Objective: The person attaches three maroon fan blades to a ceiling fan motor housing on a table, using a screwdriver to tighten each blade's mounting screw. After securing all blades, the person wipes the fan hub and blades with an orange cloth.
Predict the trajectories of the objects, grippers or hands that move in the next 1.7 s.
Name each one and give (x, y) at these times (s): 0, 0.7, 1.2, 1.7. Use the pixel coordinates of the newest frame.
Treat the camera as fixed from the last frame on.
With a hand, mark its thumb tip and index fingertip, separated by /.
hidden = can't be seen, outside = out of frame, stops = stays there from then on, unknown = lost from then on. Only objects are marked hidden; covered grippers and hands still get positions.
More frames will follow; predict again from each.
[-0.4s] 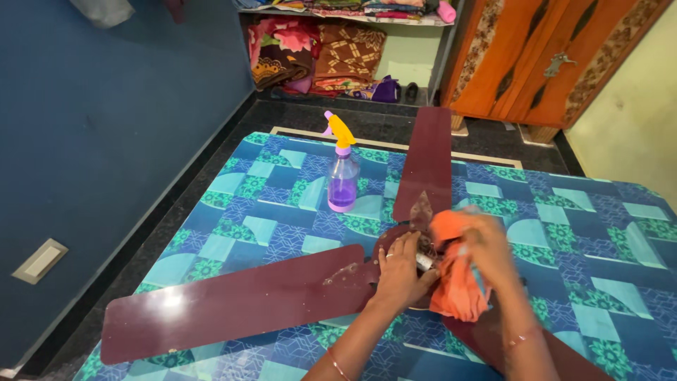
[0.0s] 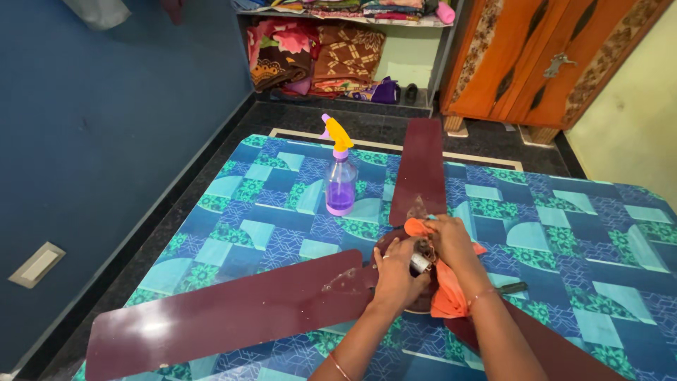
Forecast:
orange cloth: (446, 277) (450, 244) (433, 242) (445, 211)
right hand: (434, 232)/(425, 222) (437, 195)/(430, 176) (424, 226)/(411, 216) (443, 192)/(433, 176)

